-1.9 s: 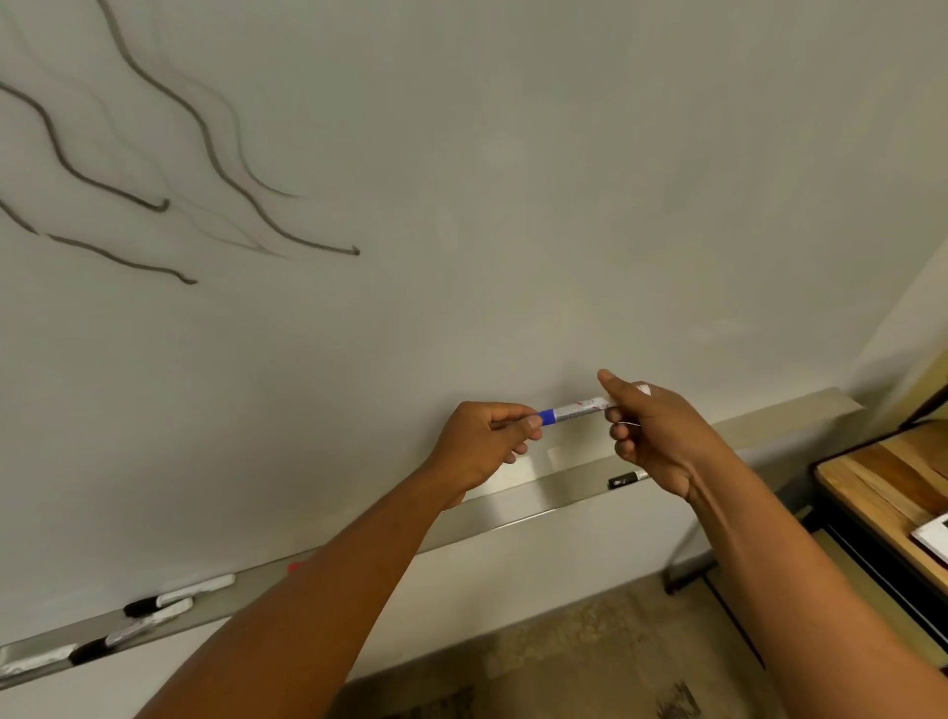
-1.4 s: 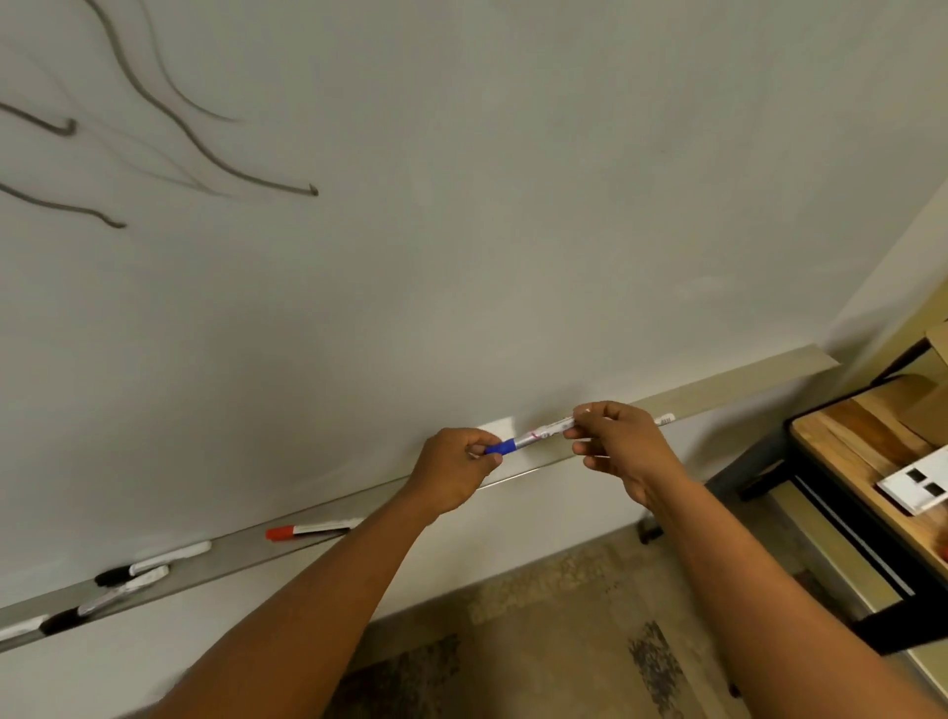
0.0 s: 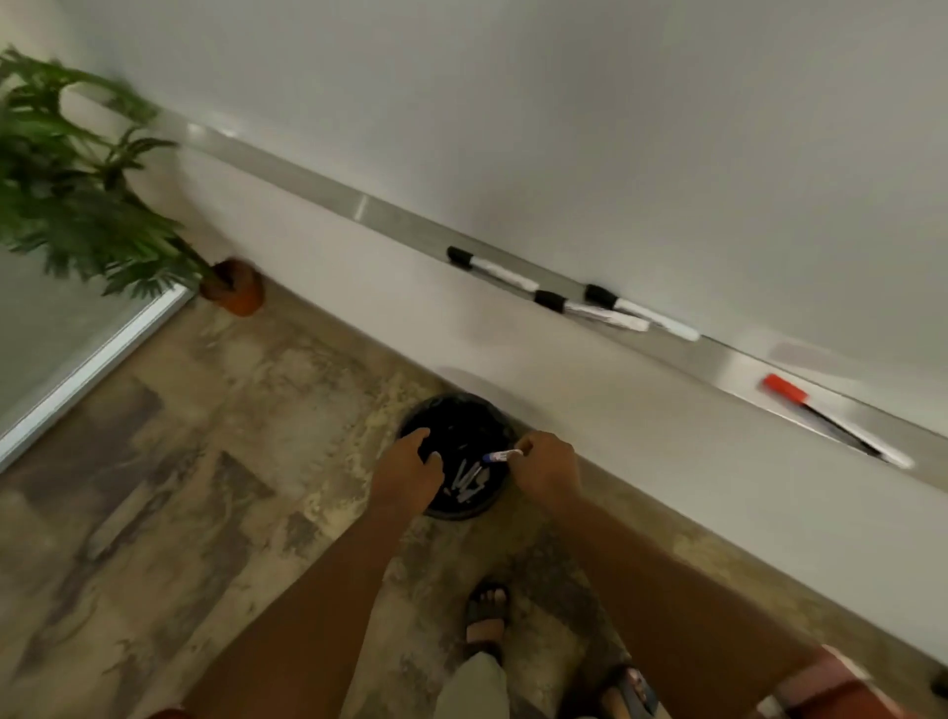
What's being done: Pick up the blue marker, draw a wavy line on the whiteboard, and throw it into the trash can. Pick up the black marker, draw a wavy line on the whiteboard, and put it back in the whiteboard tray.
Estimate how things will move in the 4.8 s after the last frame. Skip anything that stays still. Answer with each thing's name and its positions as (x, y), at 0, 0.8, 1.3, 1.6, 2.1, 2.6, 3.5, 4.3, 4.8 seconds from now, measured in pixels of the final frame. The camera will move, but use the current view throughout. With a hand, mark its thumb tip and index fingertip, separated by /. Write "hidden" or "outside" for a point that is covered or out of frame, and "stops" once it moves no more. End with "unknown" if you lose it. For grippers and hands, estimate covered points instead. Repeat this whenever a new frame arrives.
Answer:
black marker: (592, 311) (592, 311) (587, 313) (588, 316) (630, 304) (848, 179) hidden hidden hidden
black marker cap: (550, 301) (550, 301) (553, 302) (557, 304) (587, 291) (733, 191) outside hidden hidden
left hand: (434, 449)/(424, 424) (444, 400)/(439, 377) (506, 334)/(507, 309) (518, 321)/(520, 297) (587, 286)/(590, 244) (757, 196)/(763, 174) outside unknown
right hand: (516, 450)/(516, 459) (506, 404)/(502, 397) (617, 323)/(606, 297) (618, 324)/(610, 311) (660, 312)/(656, 303) (931, 132)/(912, 161) unknown

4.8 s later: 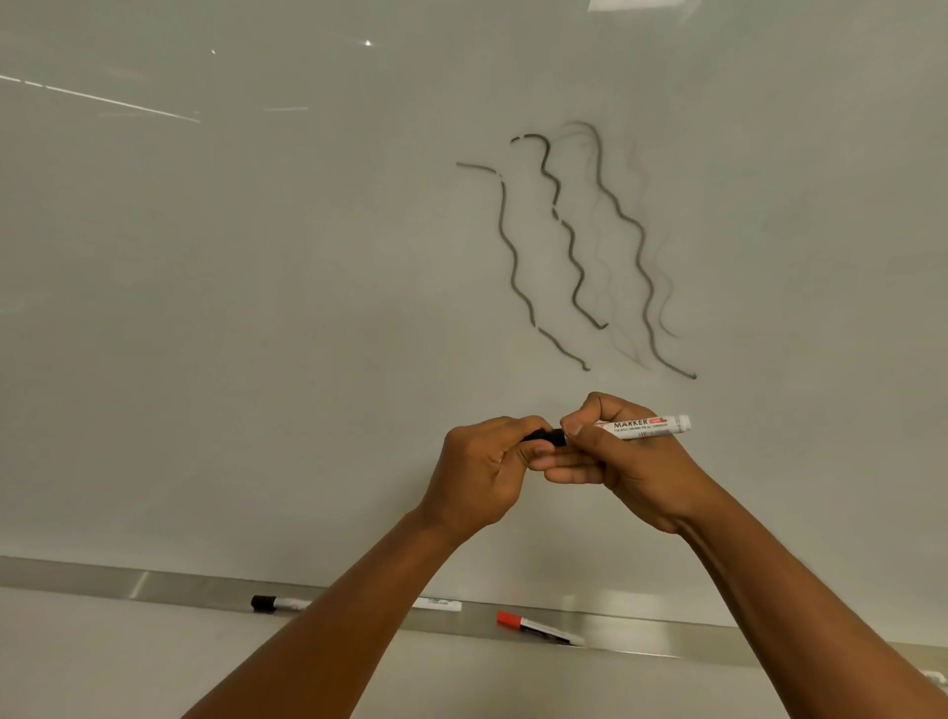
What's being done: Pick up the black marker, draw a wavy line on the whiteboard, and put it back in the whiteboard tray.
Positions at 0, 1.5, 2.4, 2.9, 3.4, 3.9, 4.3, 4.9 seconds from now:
black marker: (619, 430) (536, 189) (503, 255) (544, 377) (562, 354) (446, 198) (480, 318) (543, 453)
black marker cap: (544, 437) (436, 238) (441, 247) (440, 247) (423, 243) (403, 249) stops
left hand: (532, 436)/(548, 426) (442, 222)/(425, 153) (442, 226)/(427, 156) (441, 226)/(425, 156) (422, 225)/(415, 155) (404, 227)/(389, 162) stops
right hand: (565, 428)/(566, 439) (510, 169)/(500, 166) (483, 239)/(490, 216) (528, 360)/(534, 337) (542, 338)/(541, 320) (427, 190)/(434, 163) (462, 310)/(465, 287) (528, 439)/(519, 424)

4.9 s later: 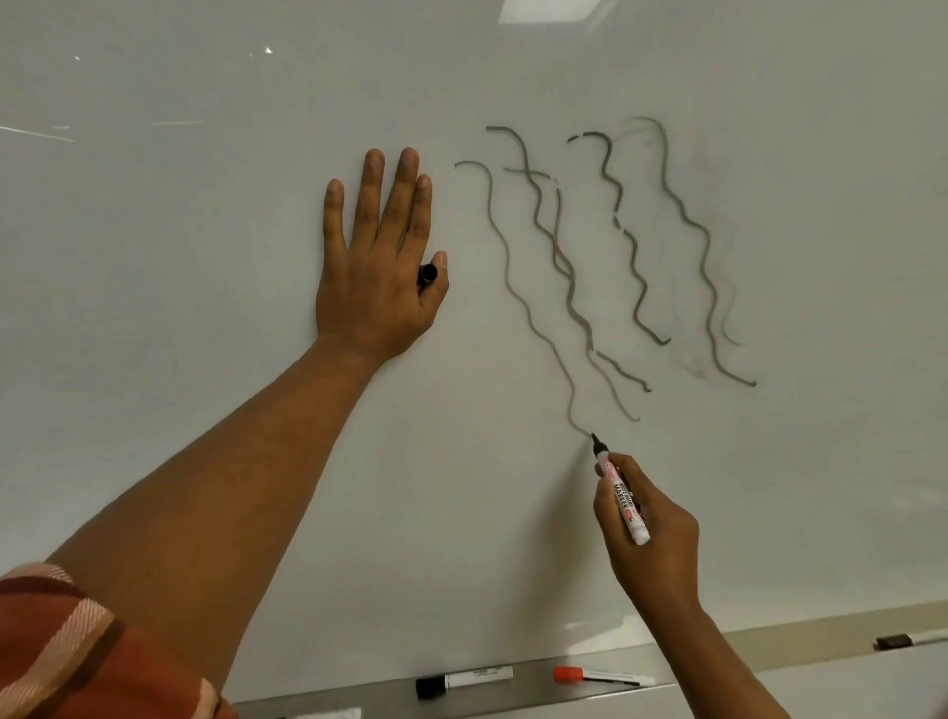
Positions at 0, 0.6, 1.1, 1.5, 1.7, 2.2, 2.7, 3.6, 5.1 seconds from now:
black marker: (622, 494) (493, 254) (508, 294) (536, 404) (561, 451) (635, 516) (669, 530) (665, 536) (823, 540)
black marker cap: (427, 274) (428, 277) (428, 278) (427, 278) (427, 277) (428, 276) (434, 300) (558, 503) (809, 544)
left hand: (438, 249)/(417, 169) (442, 253)/(415, 173) (436, 252)/(415, 173) (438, 253)/(418, 173) (436, 253)/(417, 173) (436, 252)/(420, 173) (446, 280)/(429, 209) (577, 488)/(534, 511) (788, 541)/(803, 546)
right hand: (609, 481)/(597, 466) (470, 246)/(479, 202) (488, 291)/(497, 249) (526, 402)/(527, 365) (549, 449)/(551, 413) (624, 515)/(621, 485) (655, 530)/(650, 505) (653, 539)/(626, 520) (893, 519)/(874, 533)

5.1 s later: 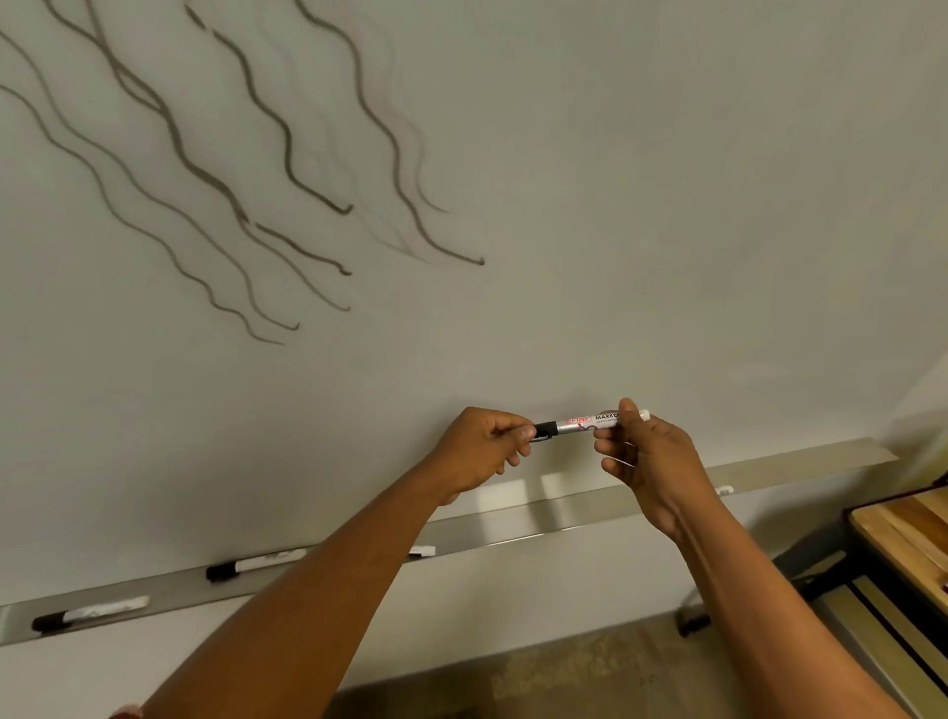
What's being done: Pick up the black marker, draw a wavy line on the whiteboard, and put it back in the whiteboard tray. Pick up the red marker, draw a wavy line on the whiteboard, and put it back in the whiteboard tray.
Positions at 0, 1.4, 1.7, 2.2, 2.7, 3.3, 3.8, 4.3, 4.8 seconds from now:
black marker: (585, 422) (685, 476) (689, 490) stops
red marker: (419, 553) (419, 553) (419, 553) (419, 553) (419, 553) (419, 553) (382, 559) (371, 522) (352, 480)
black marker cap: (544, 430) (657, 479) (661, 493) stops
red marker cap: (358, 550) (358, 550) (358, 550) (358, 550) (358, 550) (358, 550) (356, 564) (330, 520) (297, 492)
left hand: (526, 428)/(539, 432) (654, 482)/(655, 489) (653, 488)/(645, 500) (655, 493)/(647, 504) (613, 500)/(605, 487) (425, 530)/(425, 517) (335, 561)/(335, 543) (324, 538)/(316, 498) (281, 502)/(299, 485)
right hand: (622, 402)/(602, 417) (736, 461)/(725, 465) (733, 474)/(722, 481) (733, 483)/(720, 484) (643, 485)/(631, 481) (454, 521)/(445, 514) (408, 552)/(409, 544) (380, 531)/(380, 532) (309, 465)/(303, 490)

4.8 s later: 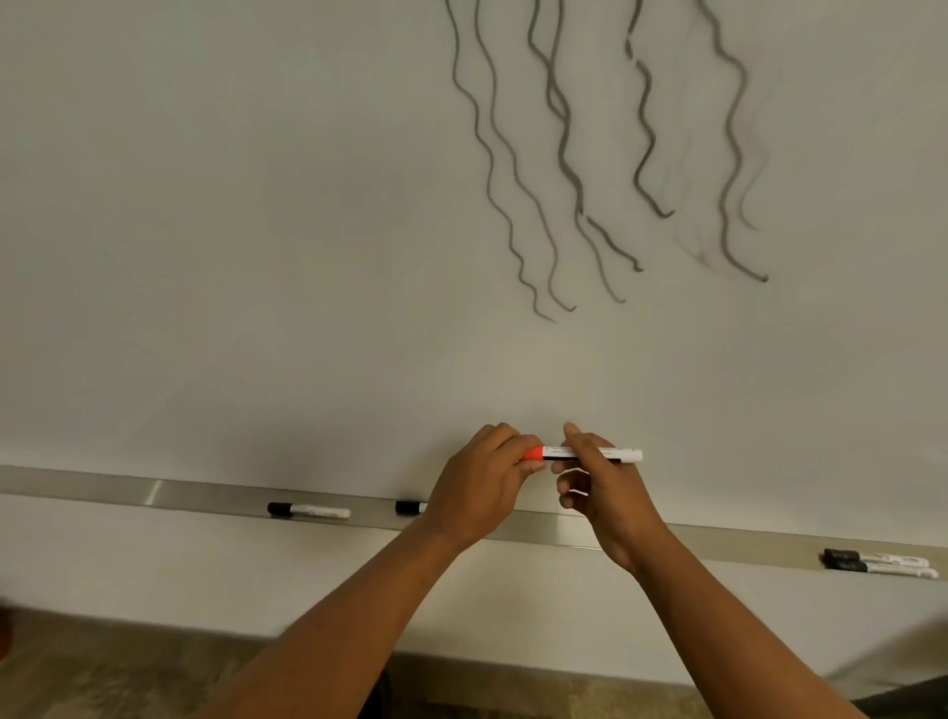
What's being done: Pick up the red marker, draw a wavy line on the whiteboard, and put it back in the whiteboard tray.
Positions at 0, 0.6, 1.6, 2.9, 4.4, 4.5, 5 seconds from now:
red marker: (582, 454) (592, 434) (557, 343) (432, 33) (543, 246) (496, 194) (334, 35)
red marker cap: (532, 452) (530, 431) (476, 333) (335, 73) (317, 80) (291, 75) (248, 64)
left hand: (536, 455)/(537, 447) (524, 432)/(534, 421) (507, 332)/(520, 317) (343, 47)/outside (322, 49)/outside (300, 47)/outside (250, 29)/outside
right hand: (569, 429)/(555, 450) (570, 410)/(539, 424) (539, 321)/(513, 327) outside (481, 213)/(489, 184) (422, 159)/(437, 126) (255, 2)/outside

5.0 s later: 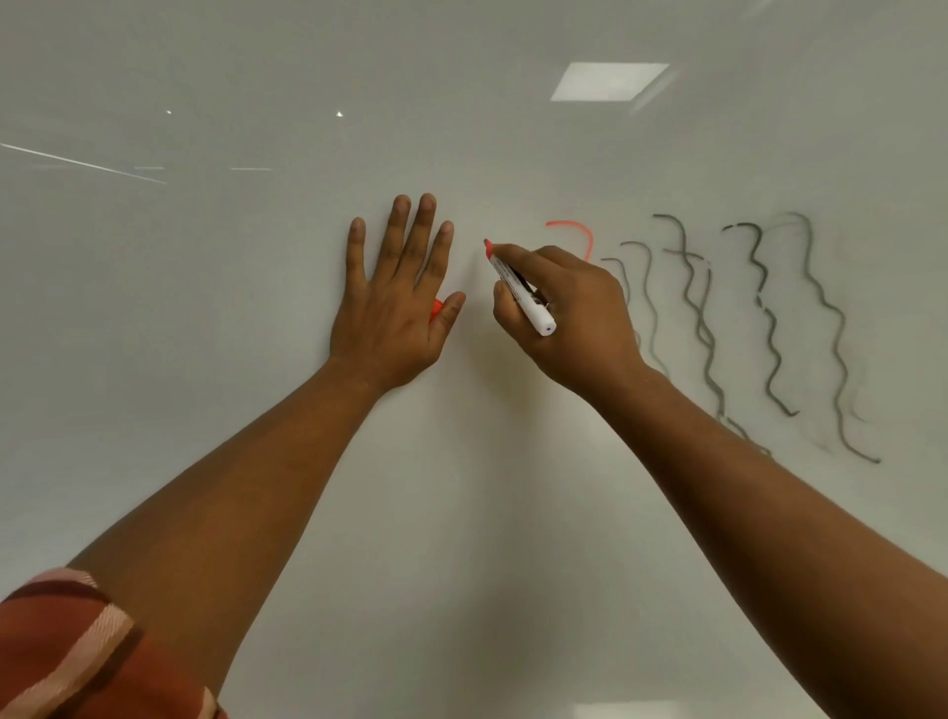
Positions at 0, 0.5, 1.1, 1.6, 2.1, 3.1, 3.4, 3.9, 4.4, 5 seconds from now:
red marker: (520, 289) (550, 369) (654, 543) (589, 300) (613, 368) (721, 602) (735, 608) (797, 681) outside outside
red marker cap: (437, 308) (437, 310) (436, 309) (435, 309) (437, 310) (432, 311) (479, 370) (564, 533) (710, 667) outside
left hand: (461, 288)/(440, 215) (459, 291)/(440, 215) (458, 290)/(437, 216) (457, 290)/(436, 213) (457, 290)/(438, 216) (456, 295)/(437, 220) (504, 357)/(494, 300) (605, 518)/(552, 530) (719, 704)/outside outside
right hand: (502, 281)/(495, 241) (537, 353)/(536, 323) (641, 526)/(631, 505) (574, 283)/(563, 269) (598, 344)/(579, 348) (701, 574)/(681, 560) (711, 584)/(700, 566) (755, 667)/(747, 631) outside outside

